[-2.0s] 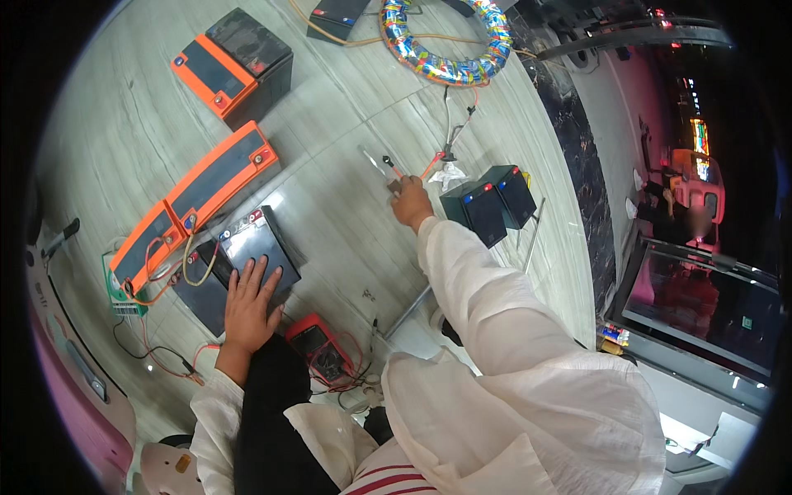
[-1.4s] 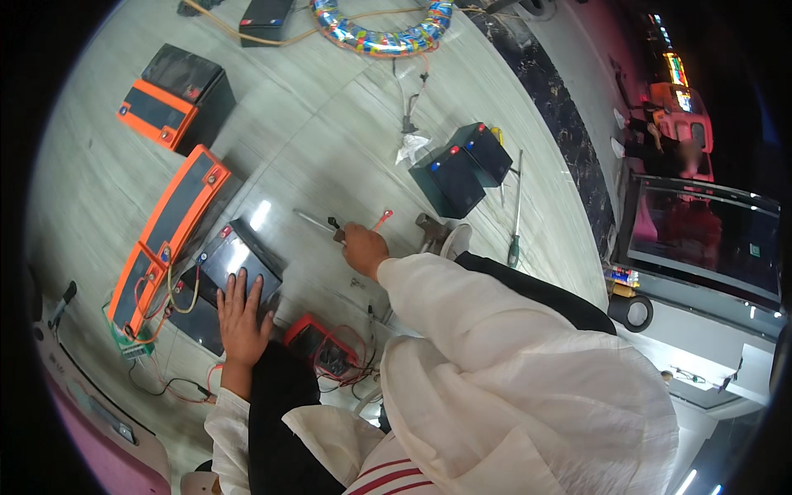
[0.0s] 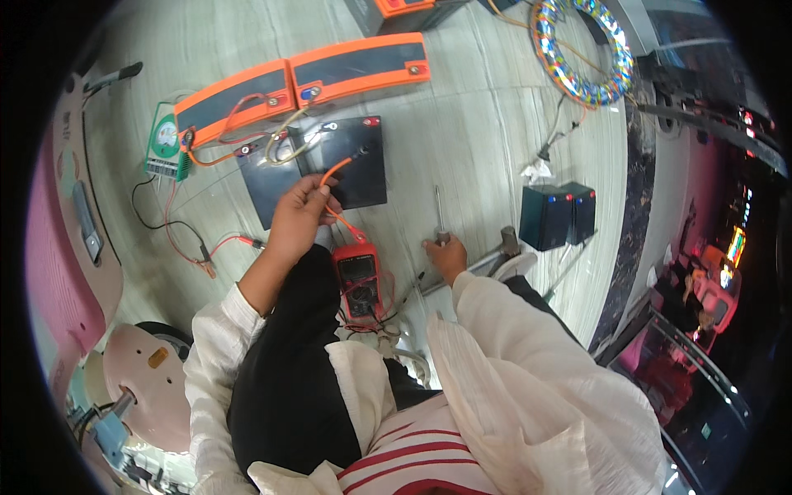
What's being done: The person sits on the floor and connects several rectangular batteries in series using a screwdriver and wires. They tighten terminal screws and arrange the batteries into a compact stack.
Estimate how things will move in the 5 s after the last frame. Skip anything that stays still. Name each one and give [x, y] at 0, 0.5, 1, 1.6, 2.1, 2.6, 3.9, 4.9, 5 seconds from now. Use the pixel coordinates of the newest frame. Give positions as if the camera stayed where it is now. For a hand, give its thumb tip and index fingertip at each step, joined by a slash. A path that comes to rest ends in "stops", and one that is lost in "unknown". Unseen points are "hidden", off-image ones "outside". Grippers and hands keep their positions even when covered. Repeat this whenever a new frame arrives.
brown-handled screwdriver: [441, 230] [425, 228] [462, 215] [674, 408] [667, 392] [650, 393] [651, 402] [642, 404] [642, 404]
orange jumper wire with red and black ends: [325, 188] [331, 188] [335, 189] [575, 396] [533, 328] [549, 342] hidden hidden hidden
left hand: [325, 186]/[335, 184] [334, 188]/[344, 186] [337, 193]/[348, 192] [554, 411]/[549, 394] [496, 337]/[500, 323] [511, 353]/[512, 340] [509, 350]/[511, 335] unknown
right hand: [427, 242]/[436, 241] [424, 242]/[432, 238] [458, 231]/[462, 220] [657, 411]/[663, 392] [643, 395]/[649, 379] [620, 397]/[622, 383] [622, 404]/[626, 394] [608, 407]/[612, 399] unknown

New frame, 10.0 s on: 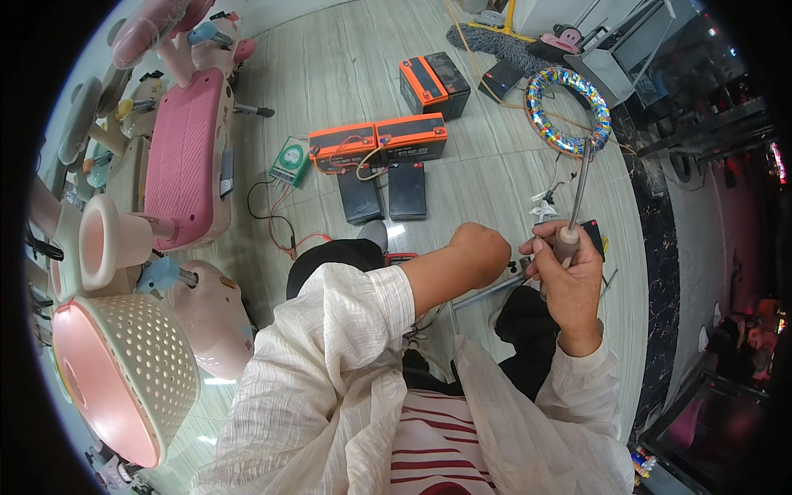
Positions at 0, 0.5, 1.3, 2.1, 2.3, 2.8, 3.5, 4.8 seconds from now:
brown-handled screwdriver: [569, 234] [572, 232] [568, 232] [589, 207] [576, 205] [584, 203] [583, 205] [568, 205]
orange jumper wire with red and black ends: [511, 266] [511, 266] [510, 266] [490, 217] [477, 226] [488, 242] [482, 258] [496, 255]
left hand: [478, 271]/[482, 266] [478, 270]/[483, 265] [479, 270]/[482, 265] [506, 196]/[518, 194] [509, 191]/[519, 198] [524, 209]/[531, 210] [534, 202]/[520, 227] [523, 207]/[526, 201]
right hand: [538, 240]/[539, 229] [541, 241]/[543, 229] [537, 239]/[539, 229] [559, 208]/[563, 204] [545, 209]/[549, 207] [551, 201]/[554, 199] [557, 210]/[551, 202] [537, 210]/[539, 210]

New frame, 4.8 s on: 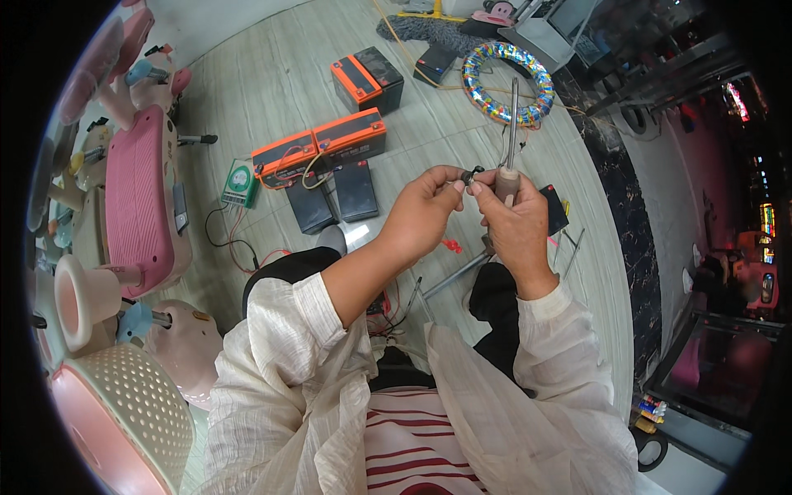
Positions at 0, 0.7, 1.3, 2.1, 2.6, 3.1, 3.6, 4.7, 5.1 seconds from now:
brown-handled screwdriver: [509, 174] [508, 173] [497, 173] [494, 169] [501, 174] [498, 167] [434, 135] [390, 161] [391, 122]
orange jumper wire with red and black ends: [445, 239] [448, 235] [445, 235] [444, 229] [444, 234] [323, 159] [332, 199] [348, 213] [346, 216]
left hand: [463, 185]/[467, 178] [464, 191]/[470, 183] [461, 189]/[465, 183] [458, 190]/[460, 187] [462, 190]/[456, 193] [331, 97]/[333, 108] [343, 159]/[346, 164] [356, 182]/[362, 184] [354, 184]/[360, 186]
right hand: [477, 186]/[480, 186] [478, 183]/[479, 183] [472, 185]/[480, 181] [472, 183]/[477, 186] [471, 187]/[472, 192] [488, 190]/[480, 181] [450, 138]/[461, 124] [395, 152]/[408, 146] [401, 113]/[415, 107]

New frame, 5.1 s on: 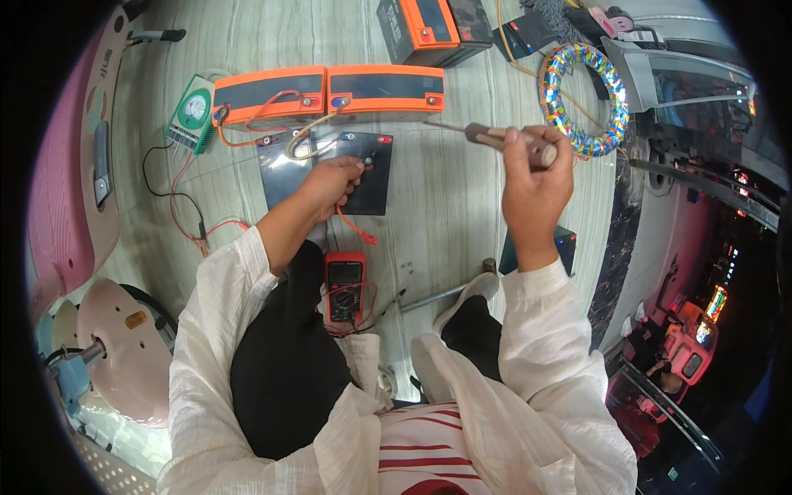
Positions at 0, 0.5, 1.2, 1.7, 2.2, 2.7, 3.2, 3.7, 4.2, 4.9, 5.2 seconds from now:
brown-handled screwdriver: [480, 134] [484, 105] [479, 88] [477, 88] [471, 83] [474, 85] [470, 82] [469, 79] [472, 83] stops
orange jumper wire with red and black ends: [339, 208] [335, 211] [334, 212] [338, 210] [343, 204] [337, 206] [360, 179] [378, 162] [382, 148] stops
left hand: [362, 165]/[369, 169] [359, 165]/[367, 168] [359, 168]/[367, 171] [361, 166]/[369, 169] [357, 153]/[367, 164] [344, 145]/[357, 155] [334, 135]/[348, 140] [335, 129]/[349, 128] stops
right hand: [509, 133]/[530, 132] [514, 99]/[533, 102] [503, 67]/[520, 76] [496, 75]/[515, 64] [493, 64]/[507, 53] [490, 61]/[511, 50] [501, 68]/[514, 50] [497, 64]/[512, 50] [495, 60]/[517, 55] [493, 68]/[519, 51] [501, 81]/[518, 63]

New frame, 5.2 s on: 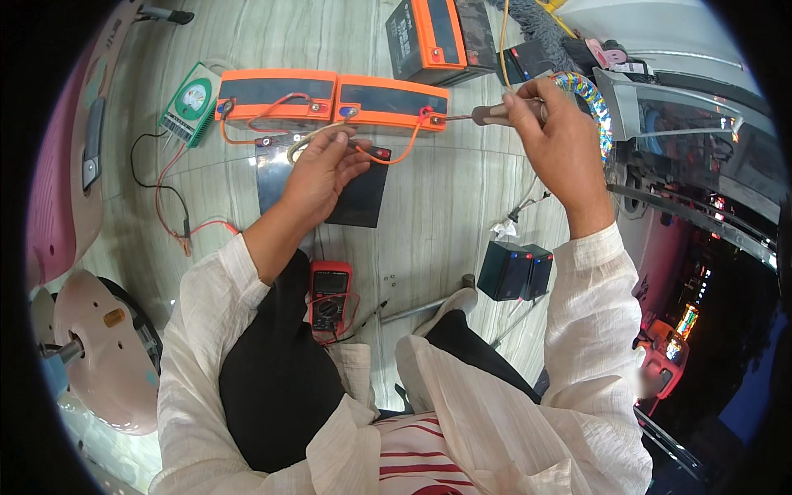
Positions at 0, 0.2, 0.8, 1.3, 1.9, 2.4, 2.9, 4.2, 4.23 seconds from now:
brown-handled screwdriver: [485, 115] [485, 118] [487, 120] [487, 121] [490, 128] [492, 130] [489, 130] [486, 116] [483, 117]
orange jumper wire with red and black ends: [386, 162] [387, 162] [391, 163] [390, 163] [392, 164] [397, 166] [403, 167] [406, 173] [405, 174]
right hand: [514, 114]/[531, 98] [515, 117]/[532, 102] [511, 120]/[529, 101] [516, 128]/[527, 114] [522, 149]/[522, 123] [523, 151]/[527, 124] [520, 147]/[522, 123] [510, 109]/[523, 100] [510, 110]/[522, 100]

